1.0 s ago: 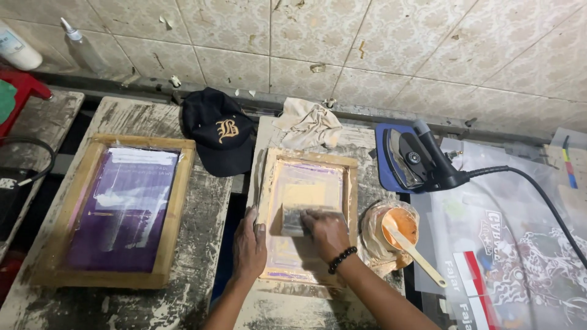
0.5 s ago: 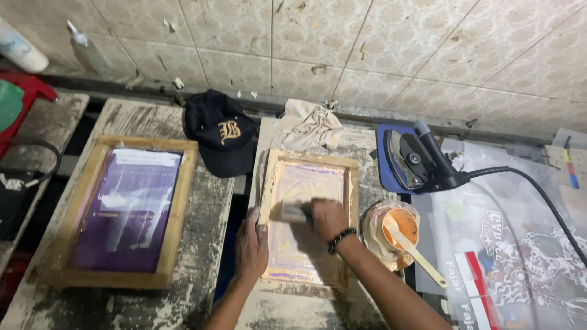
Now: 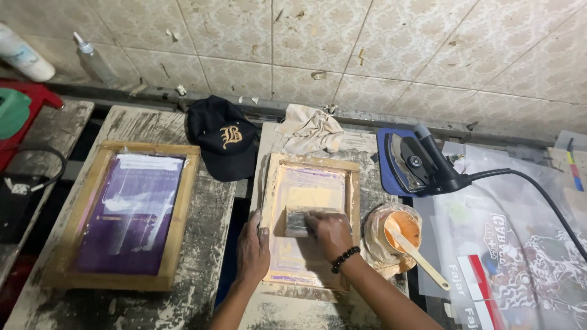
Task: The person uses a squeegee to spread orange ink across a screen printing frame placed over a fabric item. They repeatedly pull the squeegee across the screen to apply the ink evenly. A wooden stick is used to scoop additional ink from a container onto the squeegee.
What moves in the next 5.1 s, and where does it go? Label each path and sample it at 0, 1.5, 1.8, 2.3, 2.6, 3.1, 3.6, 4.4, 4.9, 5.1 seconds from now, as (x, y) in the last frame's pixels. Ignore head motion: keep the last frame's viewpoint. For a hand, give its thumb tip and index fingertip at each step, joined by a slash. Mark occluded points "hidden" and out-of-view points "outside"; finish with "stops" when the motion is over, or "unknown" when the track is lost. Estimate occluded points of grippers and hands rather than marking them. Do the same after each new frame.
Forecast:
ink-stained squeegee: (306, 222) (306, 200) (305, 243) (350, 252) (343, 265) (360, 252) (354, 258) (310, 219) (305, 218) (309, 213)
right hand: (314, 231)/(306, 214) (319, 207)/(318, 207) (312, 240)/(308, 237) (357, 239)/(371, 237) (354, 253)/(375, 250) (370, 242)/(364, 238) (365, 249)/(363, 243) (312, 237)/(304, 212) (311, 211)/(302, 215) (311, 214)/(307, 206)

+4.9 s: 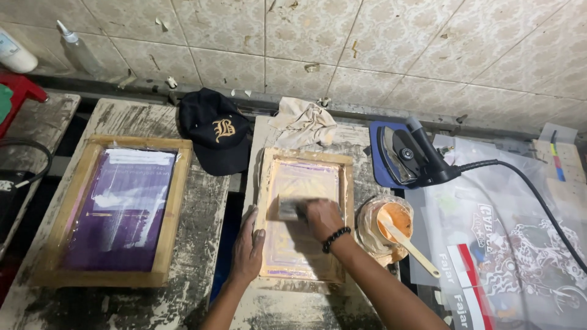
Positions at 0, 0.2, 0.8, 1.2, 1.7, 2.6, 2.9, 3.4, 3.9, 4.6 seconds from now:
ink-stained squeegee: (299, 210) (303, 205) (302, 189) (307, 189) (302, 182) (301, 178) (301, 218) (301, 207) (298, 235) (339, 230)
left hand: (260, 231)/(257, 209) (261, 231)/(256, 209) (261, 231)/(256, 209) (261, 232)/(256, 209) (261, 231)/(256, 209) (261, 231)/(256, 209) (261, 232)/(256, 210) (262, 232)/(256, 209) (262, 232)/(257, 210) (265, 303)/(269, 232)
right hand: (305, 204)/(297, 208) (306, 206)/(301, 199) (305, 189)/(302, 187) (309, 190)/(305, 182) (309, 182)/(304, 182) (308, 181)/(305, 183) (311, 217)/(311, 222) (312, 206)/(301, 202) (307, 235)/(297, 228) (344, 244)/(343, 228)

